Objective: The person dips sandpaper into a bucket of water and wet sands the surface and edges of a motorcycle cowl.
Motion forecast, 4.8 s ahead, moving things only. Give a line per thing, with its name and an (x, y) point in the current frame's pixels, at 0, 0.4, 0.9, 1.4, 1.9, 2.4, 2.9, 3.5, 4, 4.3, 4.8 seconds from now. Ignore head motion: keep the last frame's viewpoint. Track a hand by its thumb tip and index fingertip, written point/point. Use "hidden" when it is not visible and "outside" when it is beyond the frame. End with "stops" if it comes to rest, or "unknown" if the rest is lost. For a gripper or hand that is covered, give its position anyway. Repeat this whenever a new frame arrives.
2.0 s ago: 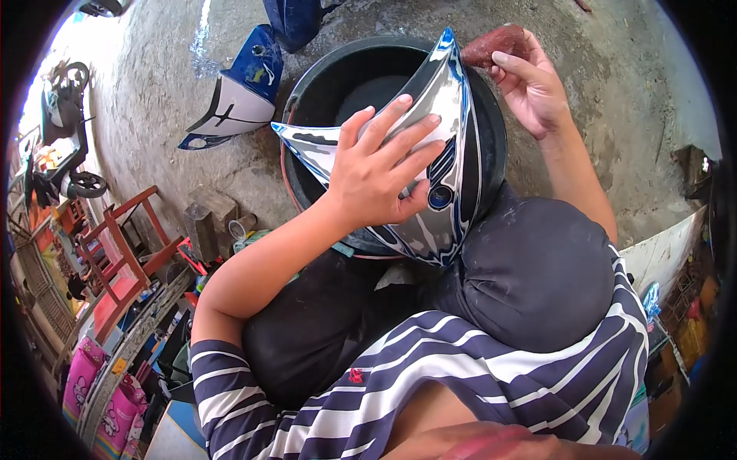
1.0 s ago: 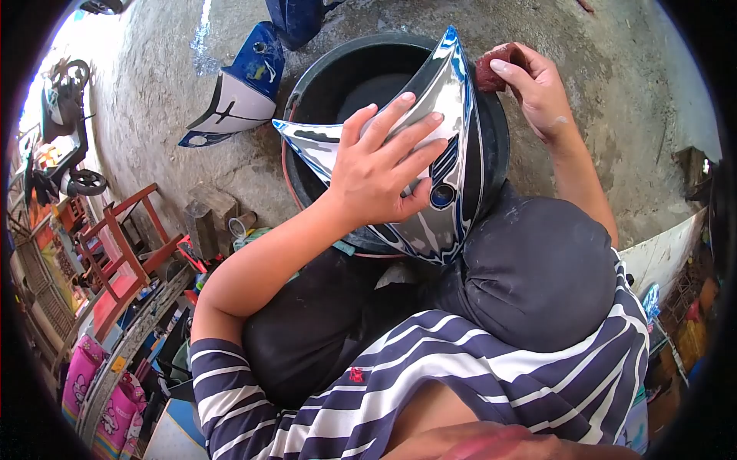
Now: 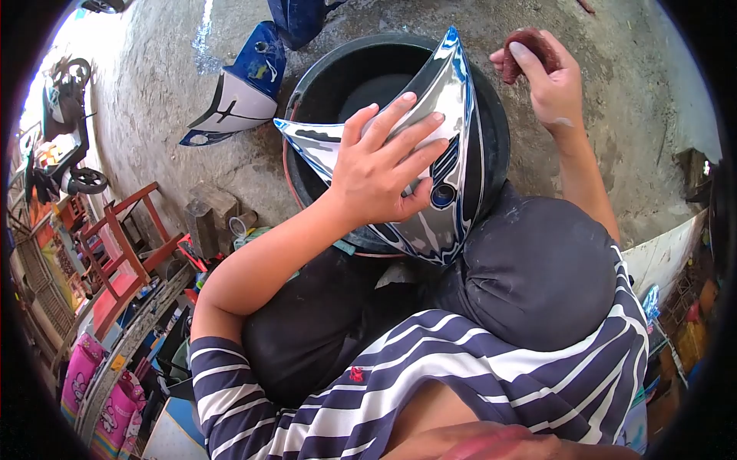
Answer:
maroon and grey sanding pad: (527, 53) (476, 62) (480, 63) (475, 76) (475, 63) (461, 74) (460, 73) (469, 56) (463, 62) (469, 58) (466, 83)
right hand: (506, 49)/(498, 42) (468, 65)/(466, 52) (473, 72)/(463, 57) (466, 75)/(460, 64) (473, 68)/(464, 56) (469, 72)/(461, 55) (466, 80)/(459, 64) (468, 77)/(460, 58) (471, 73)/(462, 56) (475, 74)/(464, 57) (475, 90)/(461, 70)

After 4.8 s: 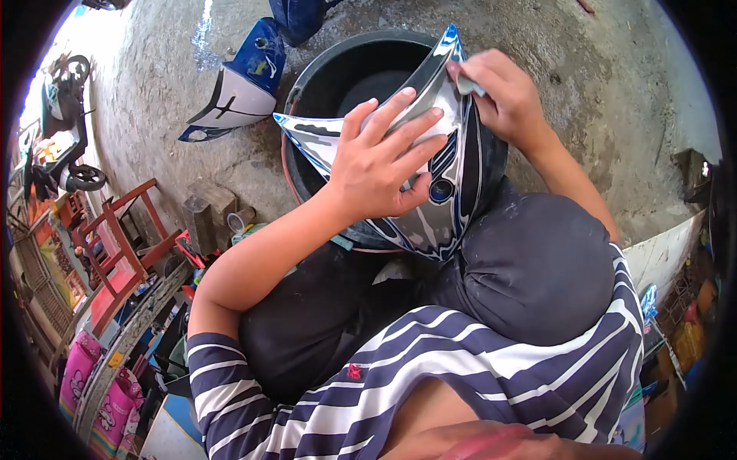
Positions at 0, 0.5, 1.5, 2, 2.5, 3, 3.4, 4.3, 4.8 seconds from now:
maroon and grey sanding pad: (464, 79) (467, 79) (470, 91) (462, 58) (463, 55) (446, 51) (441, 60) (454, 81) (464, 72)
left hand: (421, 171)/(440, 143) (421, 171)/(439, 143) (421, 169)/(441, 140) (423, 168)/(439, 140) (423, 168)/(439, 140) (422, 175)/(435, 158) stops
right hand: (473, 87)/(459, 67) (472, 84)/(462, 64) (474, 88)/(460, 72) (469, 74)/(458, 57) (471, 70)/(459, 54) (457, 66)/(442, 47) (454, 66)/(436, 48) (469, 71)/(455, 57) (472, 67)/(458, 54)

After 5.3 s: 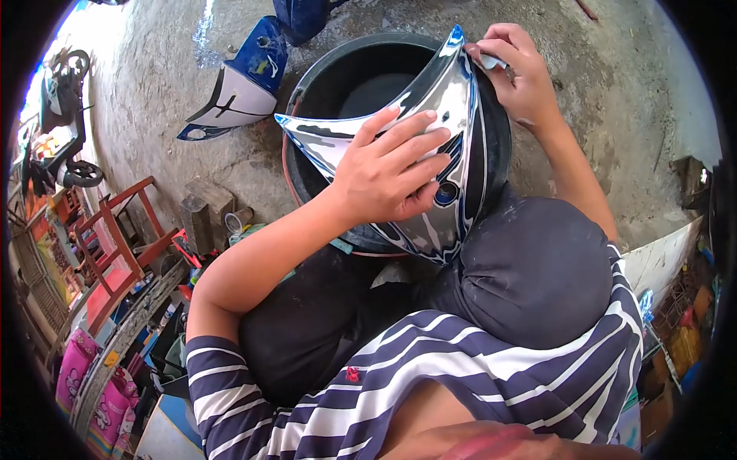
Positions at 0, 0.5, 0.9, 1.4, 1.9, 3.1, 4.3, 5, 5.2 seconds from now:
silver, white and blue triangular motorcycle cowl: (416, 160) (417, 160) (416, 160) (416, 161) (416, 161) (416, 160) hidden (416, 165) (409, 185)
maroon and grey sanding pad: (485, 58) (462, 73) (471, 67) (474, 58) (461, 82) (472, 90) (462, 113) (496, 94) (590, 79)
right hand: (480, 67)/(471, 52) (473, 77)/(459, 61) (472, 76)/(454, 61) (476, 74)/(461, 59) (467, 78)/(455, 63) (464, 90)/(459, 80) (464, 96)/(458, 87) (494, 96)/(487, 85) (578, 89)/(574, 68)

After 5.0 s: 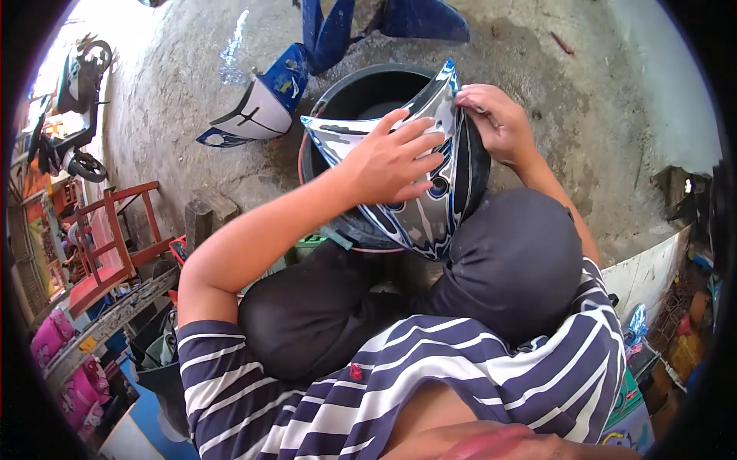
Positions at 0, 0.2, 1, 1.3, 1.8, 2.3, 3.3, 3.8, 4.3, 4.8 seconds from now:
silver, white and blue triangular motorcycle cowl: (412, 160) (406, 172) (404, 178) (396, 178) (402, 174) (402, 176) (414, 169) stops
maroon and grey sanding pad: (473, 106) (533, 77) (388, 154) (405, 147) (398, 148) (384, 157) (395, 158) (407, 151) (402, 147) (412, 139)
left hand: (425, 180)/(438, 159) (417, 168)/(431, 137) (361, 169)/(369, 135) (331, 160)/(362, 132) (357, 150)/(363, 120) (351, 154)/(363, 120) (350, 136)/(368, 117) (346, 140)/(365, 119) (341, 145)/(379, 123) (345, 152)/(383, 118)
right hand: (473, 108)/(466, 98) (527, 86)/(520, 71) (378, 151)/(374, 127) (402, 153)/(397, 140) (393, 161)/(398, 152) (379, 161)/(387, 153) (392, 170)/(396, 147) (404, 158)/(401, 146) (404, 157)/(404, 147) (408, 151)/(407, 139)

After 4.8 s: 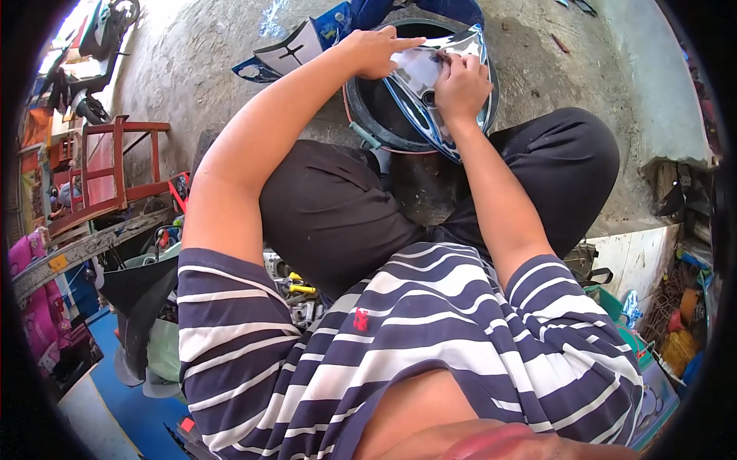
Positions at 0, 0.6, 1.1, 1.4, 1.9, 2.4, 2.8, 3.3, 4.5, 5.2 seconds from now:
maroon and grey sanding pad: (444, 59) (444, 57) (447, 54) (440, 56) (443, 55) (434, 63) (443, 57) (437, 63) (438, 55) (534, 13)
left hand: (390, 63)/(424, 44) (391, 65)/(413, 37) (389, 61)/(411, 37) (389, 62)/(413, 35) (388, 61)/(407, 37) (386, 57)/(410, 37) (385, 57)/(409, 38) (387, 57)/(409, 37) (392, 60)/(409, 39) (422, 62)/(440, 37)
right hand: (440, 67)/(440, 59) (443, 64)/(442, 55) (440, 62)/(441, 57) (438, 61)/(439, 54) (440, 62)/(439, 53) (435, 65)/(432, 57) (443, 63)/(441, 54) (439, 66)/(437, 56) (441, 63)/(438, 56) (518, 3)/outside

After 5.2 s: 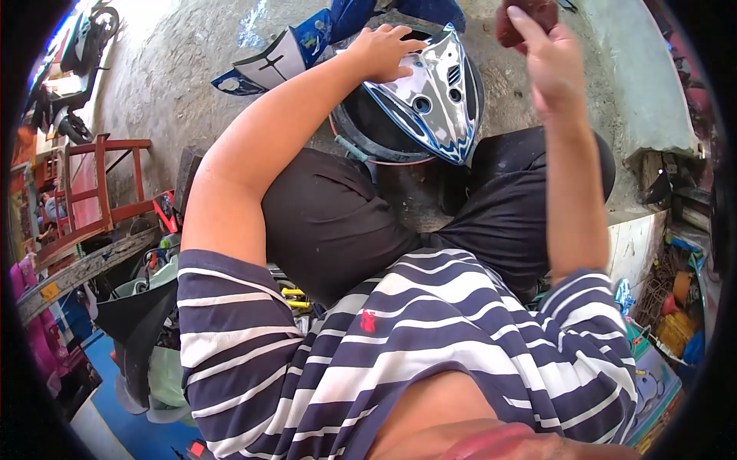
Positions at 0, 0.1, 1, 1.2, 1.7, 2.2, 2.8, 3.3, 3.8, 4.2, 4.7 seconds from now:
silver, white and blue triangular motorcycle cowl: (432, 87) (432, 87) (434, 74) (433, 75) (434, 80) (434, 81) (435, 80) (439, 74) (438, 69) (428, 72) (428, 73)
maroon and grey sanding pad: (525, 20) (543, 10) (472, 31) (452, 53) (454, 31) (458, 34) (460, 37) (497, 53) (491, 60) (493, 61) (478, 70)
left hand: (407, 70)/(424, 44) (409, 71)/(426, 43) (433, 90)/(437, 53) (431, 95)/(433, 63) (431, 98)/(432, 69) (431, 98)/(432, 70) (432, 97)/(432, 69) (433, 89)/(434, 61) (444, 49)/(440, 32) (439, 55)/(438, 42) (446, 81)/(447, 57)
right hand: (509, 10)/(502, 5) outside (467, 35)/(462, 26) (454, 53)/(449, 40) (453, 43)/(446, 31) (460, 44)/(453, 34) (462, 44)/(456, 33) (493, 49)/(488, 45) (488, 58)/(482, 54) (489, 59)/(484, 54) (472, 71)/(474, 61)

